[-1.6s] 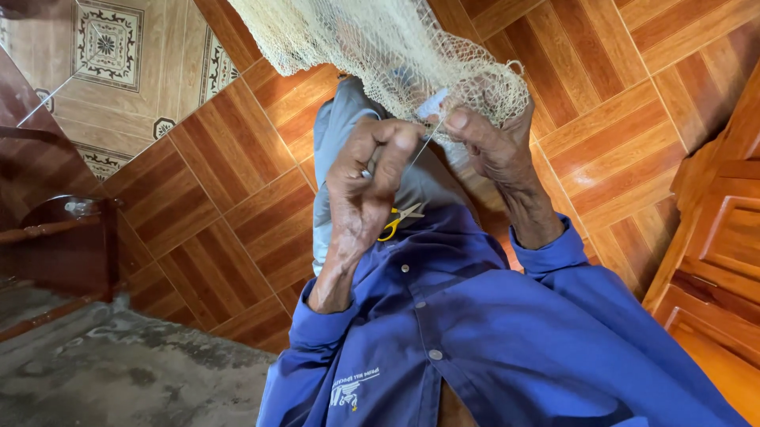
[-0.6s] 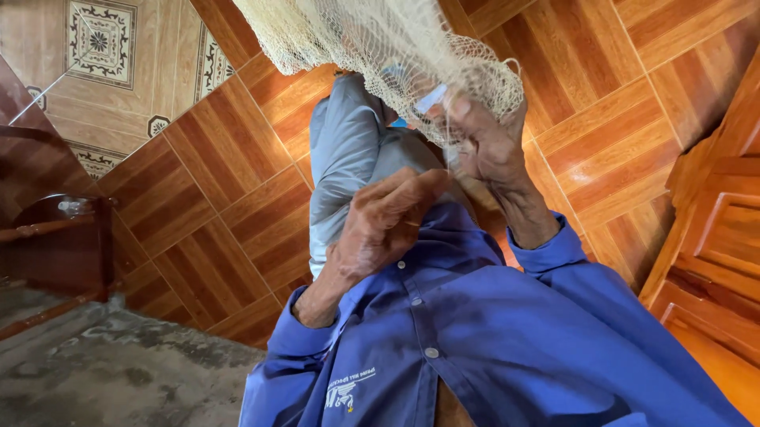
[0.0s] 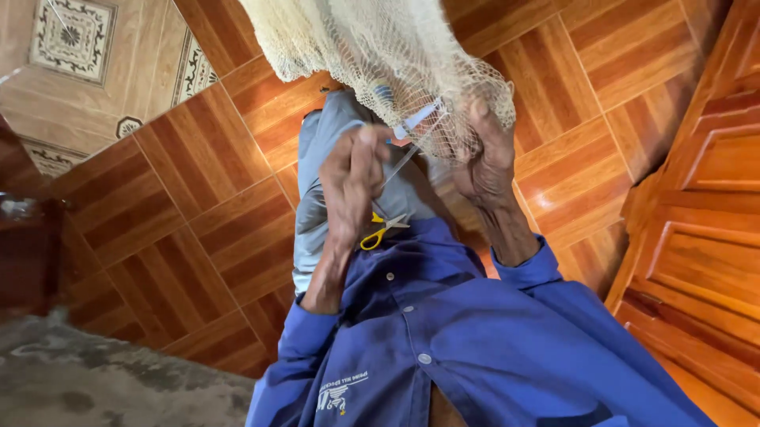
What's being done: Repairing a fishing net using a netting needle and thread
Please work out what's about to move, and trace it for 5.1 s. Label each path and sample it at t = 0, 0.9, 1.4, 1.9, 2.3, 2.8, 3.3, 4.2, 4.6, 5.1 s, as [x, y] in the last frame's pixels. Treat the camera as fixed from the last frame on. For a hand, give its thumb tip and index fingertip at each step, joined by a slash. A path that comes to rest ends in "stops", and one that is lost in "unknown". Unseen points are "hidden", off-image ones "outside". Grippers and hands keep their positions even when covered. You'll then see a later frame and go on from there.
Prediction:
cream fishing net: [386, 53] [380, 72] [369, 56] [386, 50] [383, 49] [375, 44] [374, 21] [369, 32] [367, 35] [371, 43]
slender white netting needle: [398, 168] hidden hidden hidden hidden [371, 183] [408, 169] hidden hidden hidden
pale blue plastic mesh gauge: [418, 117] [390, 130] [410, 110] [425, 103] [422, 91] [416, 95] [415, 82] [403, 67] [401, 74] [398, 65]
left hand: [371, 131]/[395, 134] [393, 205]/[398, 197] [384, 187]/[391, 178] [399, 177]/[410, 172] [400, 164]/[414, 162] [362, 96]/[392, 109] [388, 76]/[404, 77] [394, 88]/[395, 67] [389, 89]/[388, 80] [396, 85]/[392, 83]
right hand: [477, 97]/[469, 75] [460, 131]/[449, 124] [464, 130]/[465, 121] [455, 127]/[515, 93] [465, 126]/[488, 108] [472, 125]/[476, 111] [480, 87]/[473, 78] [440, 71]/[430, 77] [429, 68]/[426, 78] [432, 80]/[434, 55]

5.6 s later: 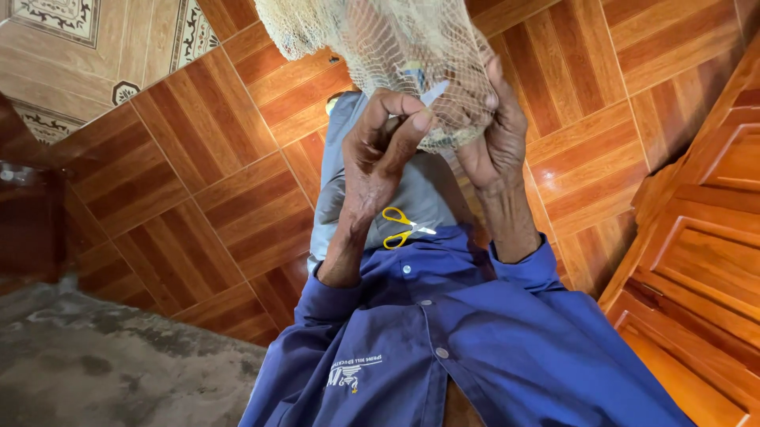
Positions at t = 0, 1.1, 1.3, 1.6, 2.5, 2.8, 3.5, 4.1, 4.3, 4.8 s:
cream fishing net: [398, 53] [420, 54] [417, 54] [424, 55] [422, 64] [429, 66] [446, 67] [442, 69] [446, 71] [449, 73]
slender white netting needle: hidden hidden hidden hidden [431, 299] [417, 285] [427, 240] [441, 174] [439, 173] [476, 155]
pale blue plastic mesh gauge: [433, 93] [461, 103] [467, 105] [463, 104] [464, 126] [471, 136] hidden hidden hidden hidden
left hand: [425, 117]/[421, 117] [444, 113]/[443, 118] [453, 114]/[448, 120] [445, 123]/[446, 125] [428, 232]/[442, 242] [395, 211]/[408, 219] [446, 228]/[455, 212] [477, 168]/[510, 153] [475, 167]/[505, 151] [478, 158]/[510, 145]
right hand: [498, 62]/[469, 48] [509, 96]/[496, 90] [502, 110]/[476, 99] [476, 123]/[480, 113] [477, 126]/[488, 150] [485, 123]/[499, 133] [489, 131]/[507, 128] [492, 133]/[499, 130] [497, 140]/[503, 149] [496, 134]/[507, 140]

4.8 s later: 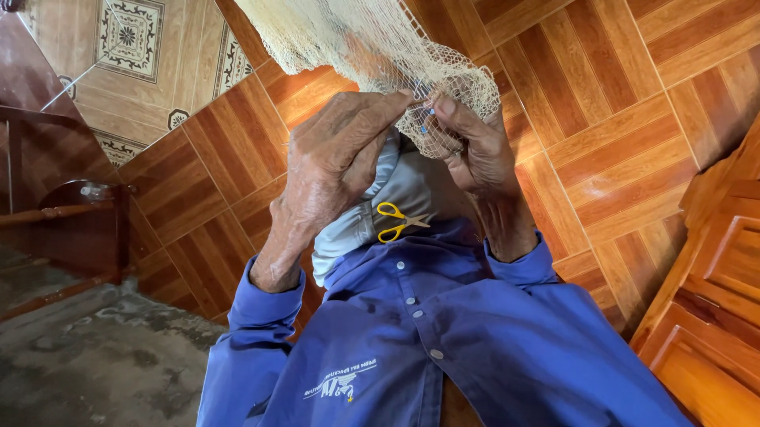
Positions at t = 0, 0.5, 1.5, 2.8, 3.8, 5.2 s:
cream fishing net: [380, 50] [380, 50] [378, 33] [446, 67] [395, 42] [393, 46]
slender white netting needle: [386, 114] [398, 109] [403, 100] hidden [346, 27] [366, 45]
left hand: [390, 117]/[414, 102] [398, 115]/[412, 100] [428, 102]/[436, 85] [355, 140]/[405, 30] [387, 90]/[406, 66] [414, 127]/[436, 99]
right hand: [434, 105]/[445, 110] [434, 110]/[454, 109] [426, 102]/[437, 63] [428, 108]/[441, 77] [438, 106]/[446, 84] [430, 109]/[427, 107]

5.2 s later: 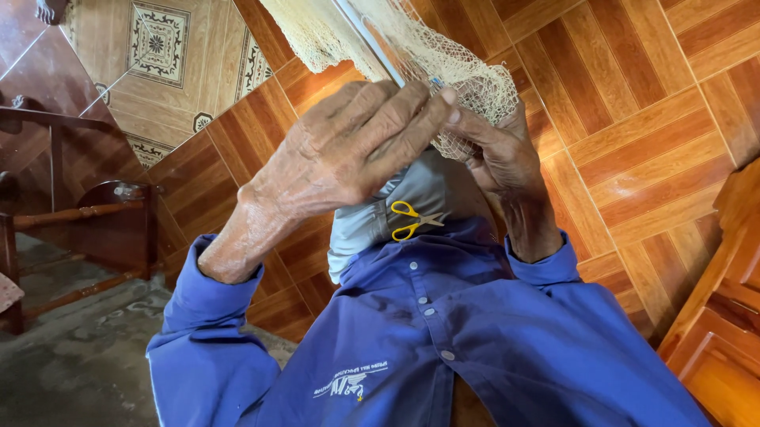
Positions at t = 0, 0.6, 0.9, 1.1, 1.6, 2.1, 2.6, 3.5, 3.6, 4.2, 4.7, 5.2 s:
cream fishing net: [404, 47] [393, 50] [388, 49] [384, 51] [390, 55] [395, 58] [398, 59] [384, 54] [380, 50] [401, 41] [391, 45] [382, 34]
slender white netting needle: [374, 47] [401, 134] [380, 200] [357, 218] [361, 178] [357, 182] [351, 188] hidden hidden [409, 176] [369, 175] [362, 187]
pale blue plastic mesh gauge: hidden hidden hidden hidden hidden hidden hidden [437, 107] [433, 109] [428, 108] [425, 108] [416, 113]
left hand: [422, 126]/[443, 98] [437, 208]/[453, 210] [376, 275]/[376, 274] [302, 241]/[315, 253] [404, 157]/[397, 130] [407, 149]/[411, 145] [404, 153]/[410, 147] [430, 176]/[453, 167] [444, 172]/[460, 160] [386, 105]/[434, 99] [352, 123]/[360, 119] [312, 150]/[349, 146]
right hand: [440, 108]/[438, 107] [437, 107]/[434, 90] [430, 102]/[425, 94] [433, 121]/[449, 85] [435, 106]/[457, 68] [440, 111]/[462, 76] [444, 113]/[463, 80] [453, 110]/[495, 82] [451, 101]/[475, 84] [489, 89]/[498, 70] [477, 76]/[476, 65] [476, 67]/[461, 58]

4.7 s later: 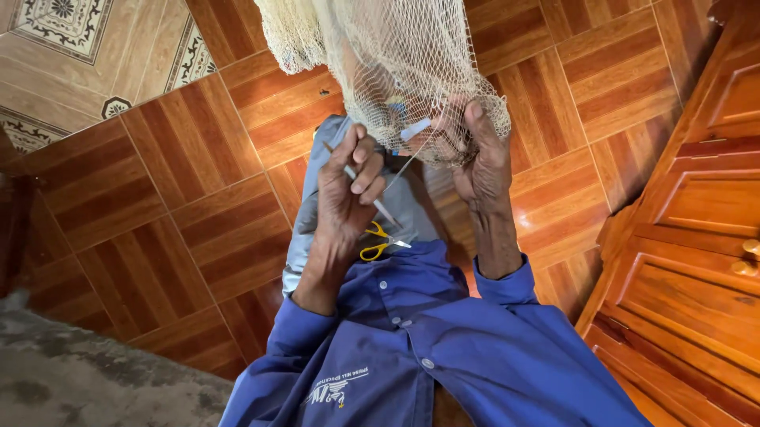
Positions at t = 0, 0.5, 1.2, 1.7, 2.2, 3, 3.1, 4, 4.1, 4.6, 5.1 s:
cream fishing net: [392, 65] [384, 54] outside outside [326, 15] [349, 15] [355, 17] outside outside outside [426, 81]
slender white netting needle: [362, 187] [355, 199] [380, 204] [368, 199] [392, 198] [432, 198] [440, 191] [482, 181] [483, 172] stops
yellow-handled scissors: [382, 242] [382, 242] [382, 242] [382, 242] [382, 242] [382, 242] [382, 242] [382, 242] [382, 242] [367, 235] [357, 205]
pale blue plastic mesh gauge: [416, 129] [406, 133] [426, 115] [432, 115] [412, 109] hidden hidden [442, 105] [447, 99] [448, 106] [424, 103]
left hand: [351, 133]/[360, 131] [305, 154]/[347, 156] [377, 138]/[410, 166] [338, 138]/[380, 155] [532, 194]/[537, 188] [404, 211]/[407, 191] [380, 217]/[384, 206] [388, 238]/[387, 238] [392, 238]/[395, 237] [371, 249]/[378, 234] [336, 185]/[360, 199]
right hand: [474, 109]/[463, 98] [468, 100]/[454, 90] [464, 103]/[456, 100] [448, 117]/[443, 114] [454, 125]/[451, 117] [533, 121]/[499, 127] [537, 116]/[503, 124] [563, 102]/[529, 118] [567, 102]/[531, 117] [567, 108]/[532, 123] [569, 111]/[542, 135]

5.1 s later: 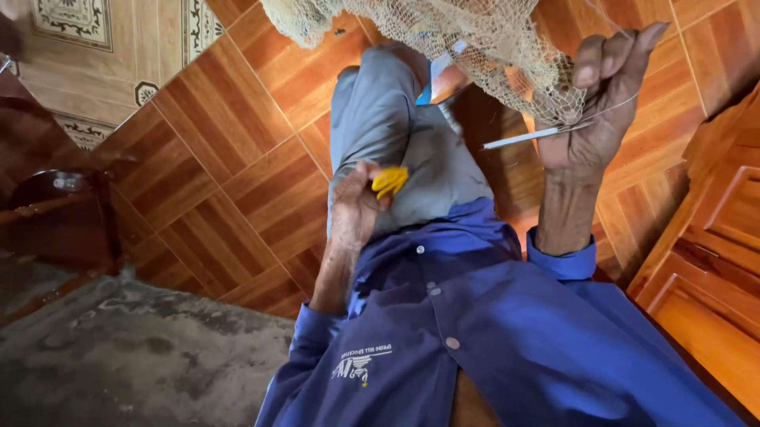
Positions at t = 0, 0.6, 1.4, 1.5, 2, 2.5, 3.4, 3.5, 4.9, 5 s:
cream fishing net: [445, 30] outside outside outside outside outside outside outside outside outside
slender white netting needle: [532, 135] [530, 136] [520, 142] [521, 141] [523, 140] [515, 141] [520, 143] [509, 143] [537, 141] [539, 143]
yellow-handled scissors: [388, 181] [389, 233] [425, 185] [424, 188] [433, 203] [519, 173] [509, 164] [500, 165] [493, 103] [489, 94]
pale blue plastic mesh gauge: [446, 59] [450, 57] [465, 55] [465, 56] [469, 75] [478, 44] hidden hidden [508, 18] [512, 18]
left hand: [360, 168]/[389, 177] [381, 224]/[404, 208] [398, 181]/[411, 177] [397, 182]/[410, 180] [401, 191]/[421, 183] [464, 183]/[479, 182] [491, 168]/[497, 150] [486, 171]/[491, 151] [499, 131]/[514, 79] [494, 123]/[506, 72]
right hand: [656, 38]/[613, 77] [644, 36]/[601, 69] [636, 36]/[589, 69] [635, 35]/[589, 67] [632, 36]/[584, 71] [592, 50]/[545, 78] [583, 53]/[562, 80] [567, 48]/[548, 78] [619, 49]/[567, 74] [620, 51]/[568, 78]

